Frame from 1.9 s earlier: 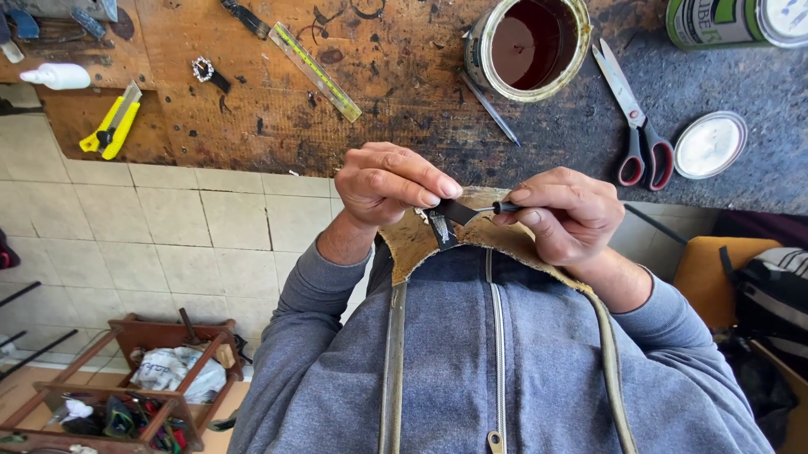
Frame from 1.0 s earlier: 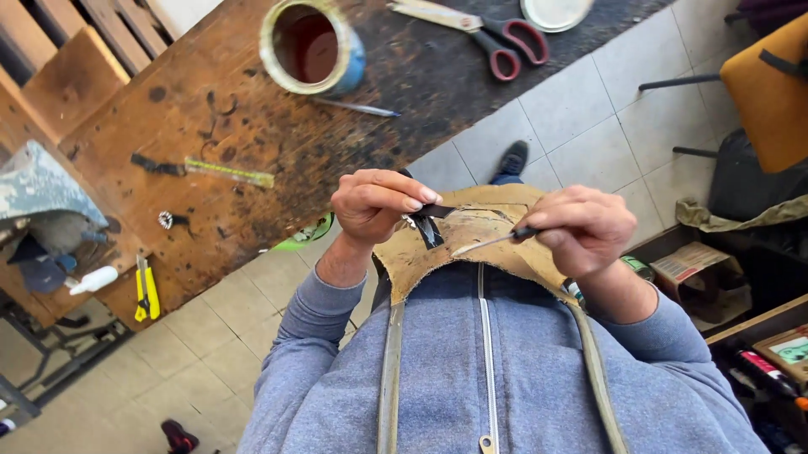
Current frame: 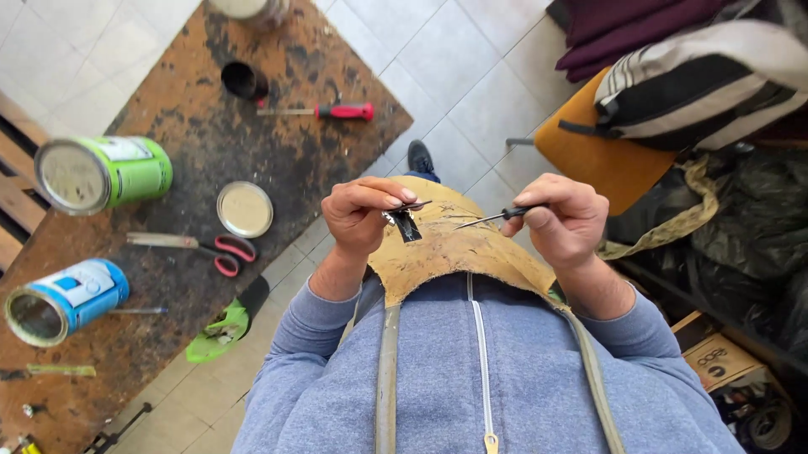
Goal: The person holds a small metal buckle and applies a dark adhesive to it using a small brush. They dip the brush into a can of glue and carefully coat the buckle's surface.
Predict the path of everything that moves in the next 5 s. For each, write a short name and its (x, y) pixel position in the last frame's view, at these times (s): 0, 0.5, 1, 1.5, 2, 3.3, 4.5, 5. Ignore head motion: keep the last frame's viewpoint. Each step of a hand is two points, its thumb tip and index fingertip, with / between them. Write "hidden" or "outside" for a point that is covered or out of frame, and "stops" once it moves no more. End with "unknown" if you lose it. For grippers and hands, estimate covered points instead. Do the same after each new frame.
jeweled metal buckle with black strap: (400, 219) (394, 80) outside outside outside (344, 430) (59, 406) (20, 416)
thin black-handled glue applicator: (500, 214) (518, 4) outside outside outside (288, 277) (57, 287) (74, 285)
left hand: (399, 212)/(399, 209) (390, 69)/(390, 75) outside outside outside (337, 434)/(335, 435) (53, 413)/(58, 403) (7, 420)/(22, 411)
right hand: (531, 217)/(518, 205) outside outside outside outside (280, 266)/(282, 253) (55, 290)/(54, 285) (62, 272)/(64, 277)

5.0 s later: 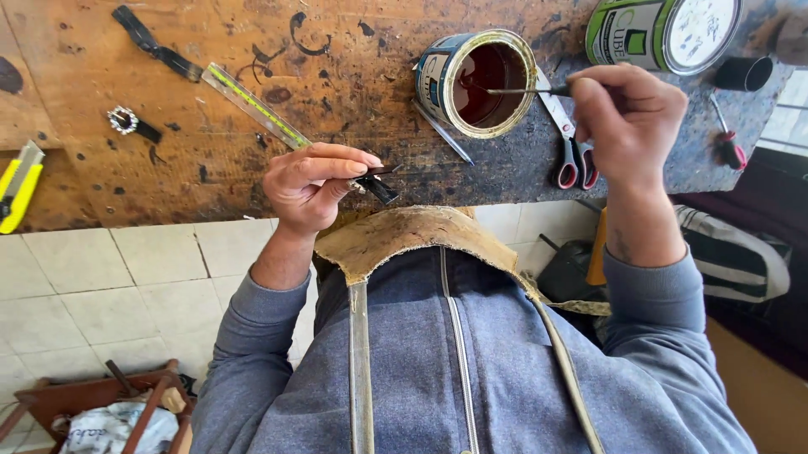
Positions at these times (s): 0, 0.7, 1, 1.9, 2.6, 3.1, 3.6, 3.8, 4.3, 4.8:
jeweled metal buckle with black strap: (371, 184) (384, 240) (372, 240) (366, 228) (366, 226) (366, 222) (331, 213) (287, 202) (249, 187) (208, 171)
thin black-handled glue applicator: (545, 91) (474, 241) (435, 224) (427, 221) (430, 230) (426, 236) (549, 161) (532, 116) (524, 101) (567, 126)
left hand: (357, 177)/(360, 175) (368, 221)/(376, 220) (365, 225)/(373, 223) (353, 222)/(366, 208) (359, 219)/(367, 208) (360, 217)/(368, 207) (319, 189)/(324, 195) (260, 206)/(264, 186) unknown
right hand: (580, 76)/(571, 82) (509, 240)/(504, 226) (465, 230)/(462, 213) (455, 232)/(457, 214) (454, 240)/(456, 227) (449, 246)/(450, 234) (580, 158)/(570, 159) (547, 114)/(548, 122) (516, 93)/(524, 95) (595, 106)/(583, 113)

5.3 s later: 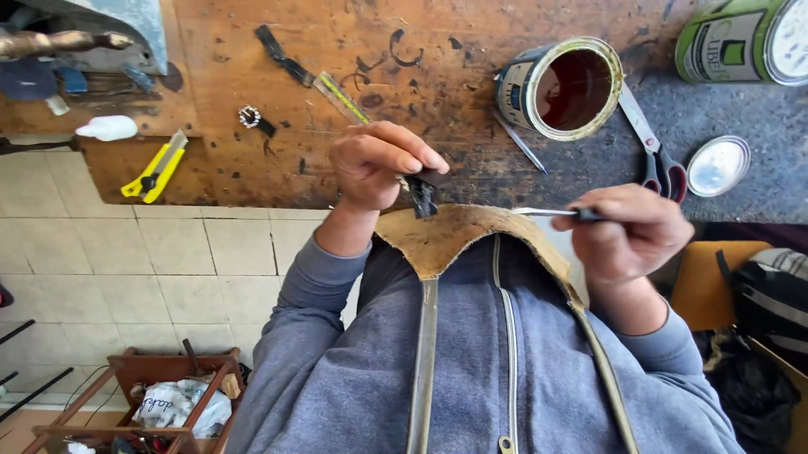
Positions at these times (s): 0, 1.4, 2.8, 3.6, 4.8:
jeweled metal buckle with black strap: (418, 192) (435, 192) (439, 192) (440, 188) (430, 181)
thin black-handled glue applicator: (572, 213) (483, 208) (492, 207) (493, 215) (546, 224)
left hand: (412, 159)/(413, 169) (428, 184)/(436, 175) (436, 188)/(441, 179) (437, 186)/(441, 174) (423, 176)/(424, 166)
right hand: (602, 219)/(602, 205) (499, 217)/(507, 204) (513, 216)/(517, 204) (515, 224)/(517, 216) (566, 232)/(568, 221)

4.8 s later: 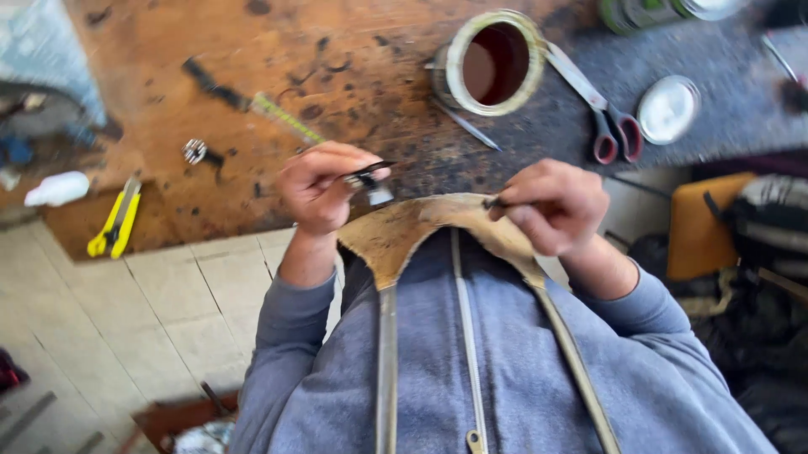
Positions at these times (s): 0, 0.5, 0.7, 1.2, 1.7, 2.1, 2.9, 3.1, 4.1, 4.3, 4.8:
jeweled metal buckle with black strap: (370, 183) (376, 184) (453, 202) (612, 194) (671, 198) (674, 195) (684, 197) (684, 201) (682, 214) (680, 216) (669, 214)
thin black-handled glue applicator: (490, 203) (716, 159) (718, 152) (723, 135) stops
left hand: (360, 179)/(362, 169) (374, 185)/(366, 175) (456, 198)/(449, 189) (608, 202)/(601, 188) (658, 204)/(647, 188) (656, 202)/(646, 186) (677, 200)/(670, 190) (681, 202)/(676, 193) (688, 215)/(683, 200) (683, 213)/(678, 201) (679, 207)/(677, 195)
right hand: (510, 208)/(511, 196) (715, 137)/(731, 161) unknown

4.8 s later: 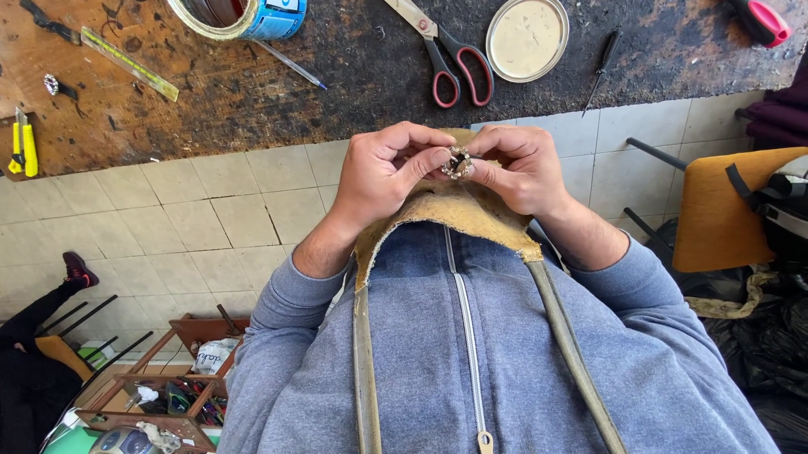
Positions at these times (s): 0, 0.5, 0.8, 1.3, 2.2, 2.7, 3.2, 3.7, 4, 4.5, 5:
jeweled metal buckle with black strap: (457, 163) (460, 167) (454, 164) (449, 161) (447, 157) (438, 151) (438, 152) (430, 147) (434, 139) (441, 141) (451, 138)
left hand: (445, 153)/(449, 138) (444, 154)/(451, 145) (438, 156)/(444, 149) (441, 158)/(442, 145) (444, 168)/(439, 143) (430, 143)/(429, 134) (428, 140)/(428, 137) (429, 145)/(430, 138) (434, 140)/(437, 130) (440, 141)/(444, 130) (450, 143)/(451, 131)
right hand: (460, 167)/(461, 160) (456, 168)/(458, 169) (451, 164)/(454, 166) (446, 165)/(447, 163) (445, 164)/(447, 155) (455, 154)/(445, 142) (453, 154)/(445, 151) (467, 140)/(455, 136) (450, 150)/(450, 132) (459, 136)/(458, 138) (479, 124)/(475, 131)

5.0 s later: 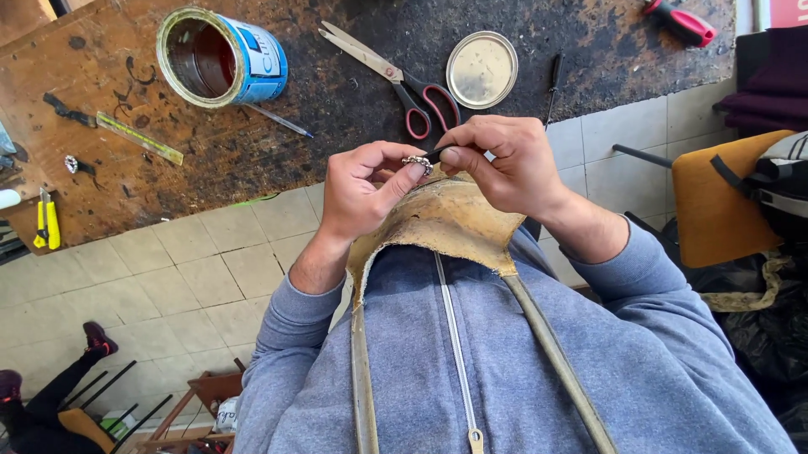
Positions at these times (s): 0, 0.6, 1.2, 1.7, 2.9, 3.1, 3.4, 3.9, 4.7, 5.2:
jeweled metal buckle with black strap: (420, 163) (423, 176) (415, 181) (406, 174) (302, 197) (254, 199) (203, 196) (183, 167) (171, 133) (171, 133)
round metal can lid: (481, 71) (481, 71) (481, 71) (481, 71) (476, 63) (383, 56) (193, 63) (183, 55) (213, 51) (228, 59)
left hand: (420, 167)/(420, 157) (427, 178)/(424, 170) (413, 182)/(410, 177) (403, 178)/(404, 172) (299, 199)/(301, 193) (252, 201)/(254, 196) (200, 199)/(201, 194) (181, 168)/(185, 162) (224, 100)/(184, 20) (250, 88)/(211, 7)
right hand: (442, 147)/(440, 153) (436, 166)/(436, 166) (426, 177)/(429, 179) (431, 177)/(424, 164) (482, 99)/(474, 38) (393, 99)/(374, 27) (236, 100)/(169, 38) (214, 111)/(179, 25) (239, 20)/outside (251, 27)/(249, 7)

